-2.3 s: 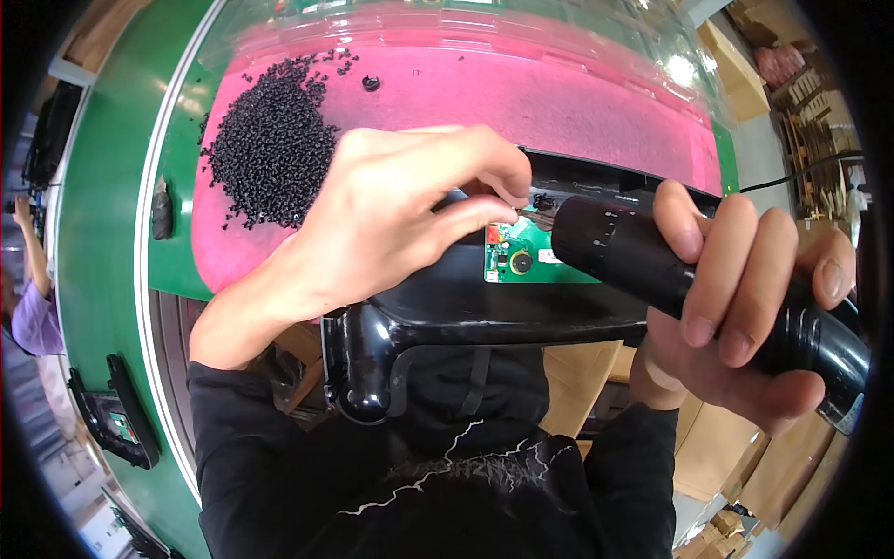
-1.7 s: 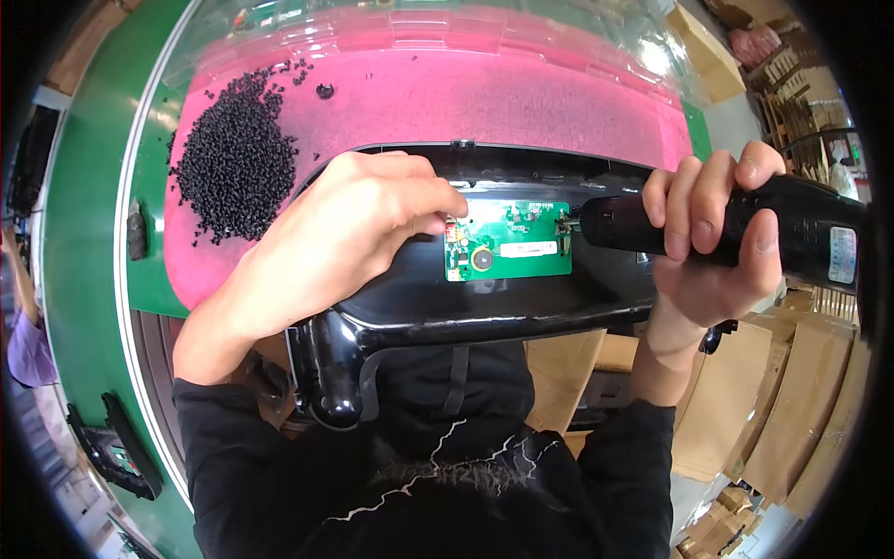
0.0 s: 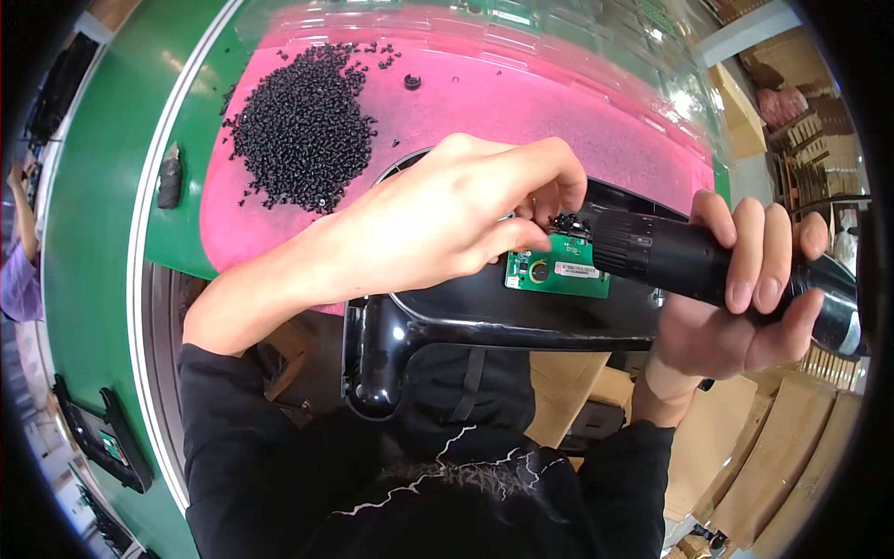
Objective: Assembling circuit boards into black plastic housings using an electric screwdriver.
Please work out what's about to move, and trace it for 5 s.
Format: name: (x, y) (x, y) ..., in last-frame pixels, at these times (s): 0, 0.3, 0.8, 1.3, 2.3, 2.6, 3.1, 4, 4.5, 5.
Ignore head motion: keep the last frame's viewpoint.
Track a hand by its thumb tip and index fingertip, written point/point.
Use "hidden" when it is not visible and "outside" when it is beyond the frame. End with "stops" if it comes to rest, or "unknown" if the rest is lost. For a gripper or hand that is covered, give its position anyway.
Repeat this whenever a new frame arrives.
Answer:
black electric screwdriver: (719, 268) (717, 288) (705, 283) (725, 293) (718, 263) (715, 261) (718, 292) (724, 305) (726, 261) (727, 215)
left hand: (530, 227)/(558, 191) (532, 224)/(549, 201) (531, 226)/(536, 201) (551, 228)/(564, 204) (525, 206)/(530, 191) (518, 221)/(513, 202) (526, 251)/(530, 230) (536, 247)/(550, 230) (531, 226)/(527, 209) (521, 225)/(519, 204)
right hand: (814, 293)/(809, 241) (807, 357)/(816, 281) (804, 351)/(812, 278) (815, 357)/(822, 294) (740, 266)/(737, 198) (744, 271)/(739, 198) (796, 352)/(799, 270) (803, 388)/(818, 302) (767, 271)/(754, 196) (687, 209)/(676, 150)

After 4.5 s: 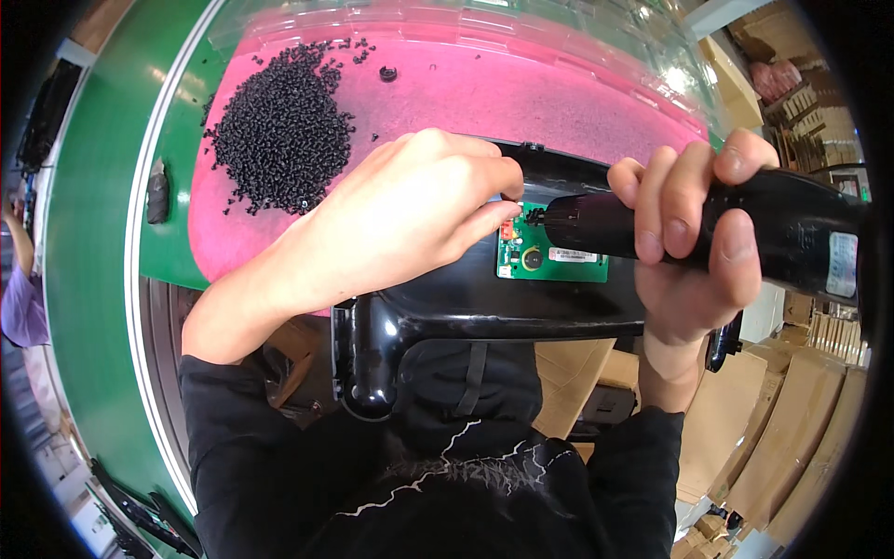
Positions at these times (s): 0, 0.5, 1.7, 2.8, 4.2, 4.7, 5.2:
black electric screwdriver: (705, 228) (699, 172) (690, 288) (688, 299) (694, 280) (687, 302) (726, 336)
left hand: (507, 209)/(503, 193) (498, 209)/(495, 188) (493, 210)/(509, 199) (501, 225)/(516, 199) (495, 231)/(490, 208) (489, 243)/(496, 215) (522, 262)/(529, 241)
right hand: (753, 235)/(732, 154) (645, 169)/(635, 112) (736, 332)/(726, 228) (704, 352)/(708, 234) (691, 324)/(689, 219) (616, 404)/(625, 249) (798, 449)/(831, 347)

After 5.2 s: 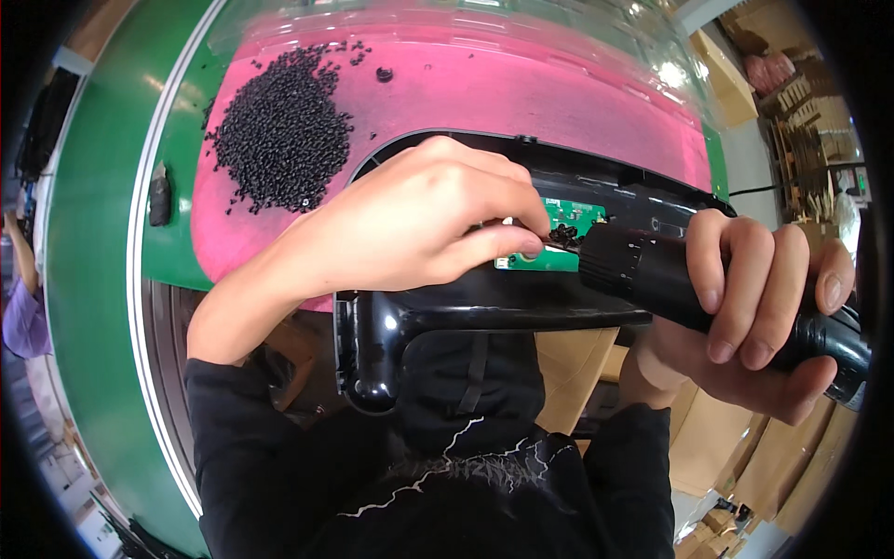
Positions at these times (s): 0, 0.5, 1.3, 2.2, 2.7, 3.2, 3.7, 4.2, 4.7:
black electric screwdriver: (719, 291) (741, 315) (755, 270) (748, 249) (729, 177) (718, 153) stops
black plastic housing with circuit board: (531, 270) (531, 270) (531, 270) (531, 270) (531, 270) (533, 200) (67, 151) (57, 291) (57, 291)
black plastic housing: hidden hidden hidden hidden hidden (686, 338) (634, 327) (649, 350) (777, 281)
left hand: (519, 247)/(525, 226) (531, 273)/(537, 241) (564, 481)/(563, 440) (553, 472)/(549, 445) (346, 294)/(321, 302) (148, 399)/(208, 339) (28, 307)/(40, 248) (78, 202)/(74, 141) (529, 512)/(549, 514)
right hand: (809, 402)/(829, 293) (803, 418)/(827, 326) (764, 280)/(753, 216) (733, 279)/(714, 209) (775, 213)/(753, 190) (764, 350)/(771, 359) (604, 329)/(596, 318) (645, 360)/(628, 360) (708, 380)/(714, 385)

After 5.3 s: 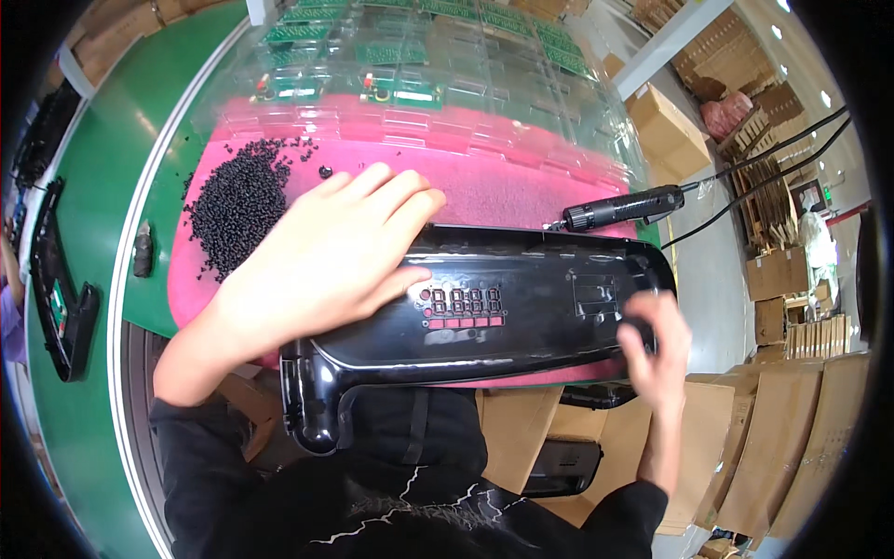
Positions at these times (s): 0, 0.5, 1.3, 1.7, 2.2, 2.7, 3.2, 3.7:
black electric screwdriver: (622, 208) (622, 208) (622, 208) (622, 208) (622, 208) (622, 208) (622, 208) (635, 159)
black plastic housing: (489, 305) (458, 315) stops
green circuit board: hidden (571, 61) (484, 232) (472, 319) (462, 291) (454, 283) (457, 301) (457, 301)
left hand: (403, 272)/(424, 216) (391, 226)/(383, 211) (399, 242)/(449, 163) (410, 333)/(441, 261) (402, 320)/(425, 255) (393, 315)/(418, 249) (327, 157)/(323, 142) (303, 134)/(291, 132)
right hand: (623, 319)/(635, 304) (584, 98)/(578, 72) (549, 237)/(536, 195) (523, 376)/(545, 299) (515, 326)/(523, 269) (510, 319)/(517, 263) (654, 244)/(680, 211) (656, 144)/(672, 133)

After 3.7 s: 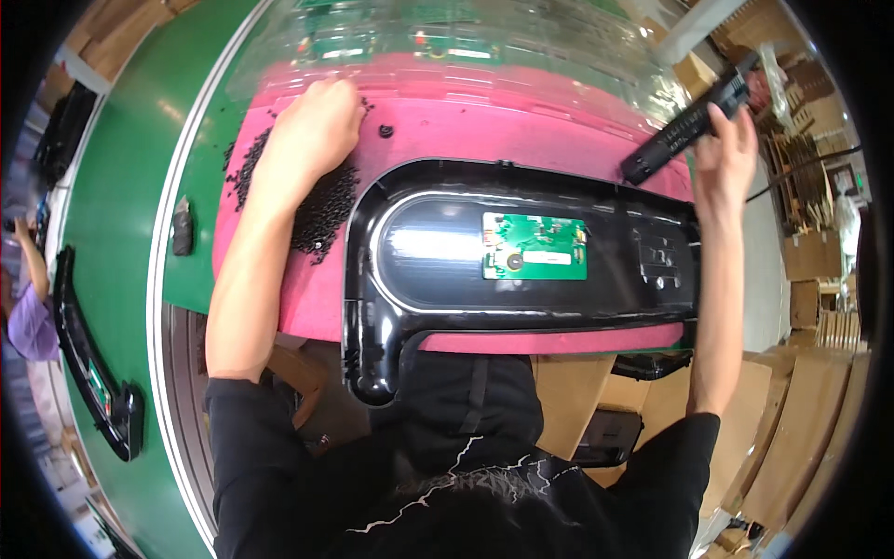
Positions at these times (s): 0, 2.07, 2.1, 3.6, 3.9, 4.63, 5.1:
black electric screwdriver: (687, 126) (687, 272) (686, 270) (666, 277) (653, 262) stops
left hand: (357, 103)/(342, 101) (491, 281)/(485, 266) (490, 281)/(483, 265) (506, 261)/(510, 240) (502, 256)/(507, 234) (494, 258)/(505, 229) (490, 234)/(504, 225)
right hand: (706, 112)/(717, 102) (784, 314)/(692, 203) (780, 320)/(688, 201) (781, 268)/(757, 213) (777, 259)/(752, 209) (772, 285)/(744, 212) (765, 291)/(748, 213)

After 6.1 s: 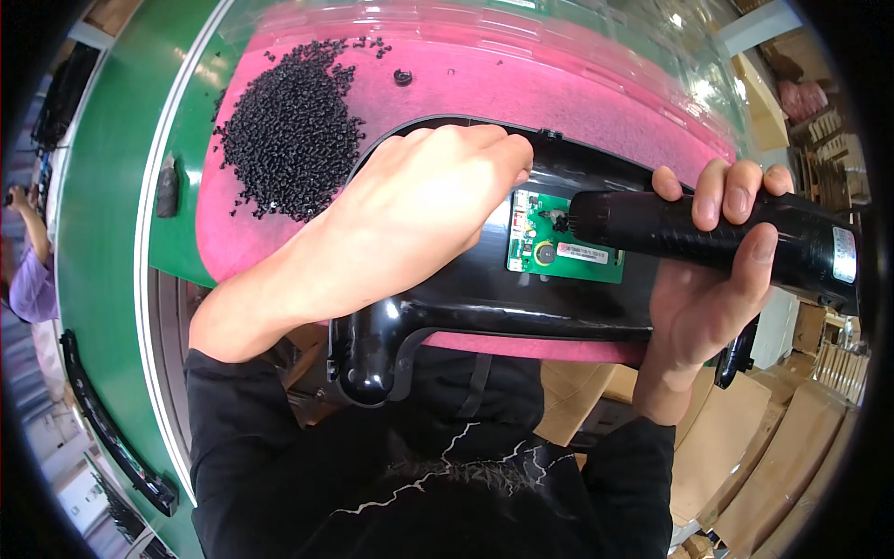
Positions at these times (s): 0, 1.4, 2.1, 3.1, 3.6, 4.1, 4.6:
black electric screwdriver: (712, 235) (734, 242) (727, 280) (703, 308) (695, 306) (718, 293) (763, 322)
left hand: (507, 177)/(502, 166) (524, 211)/(522, 190) (556, 215)/(554, 198) (533, 199)/(518, 186) (531, 210)/(522, 189) (527, 234)/(529, 208) (548, 238)/(565, 216)
right hand: (770, 243)/(772, 167) (782, 346)/(785, 140) (792, 397)/(812, 197) (676, 458)/(763, 206) (612, 429)/(714, 232) (763, 449)/(826, 248) unknown

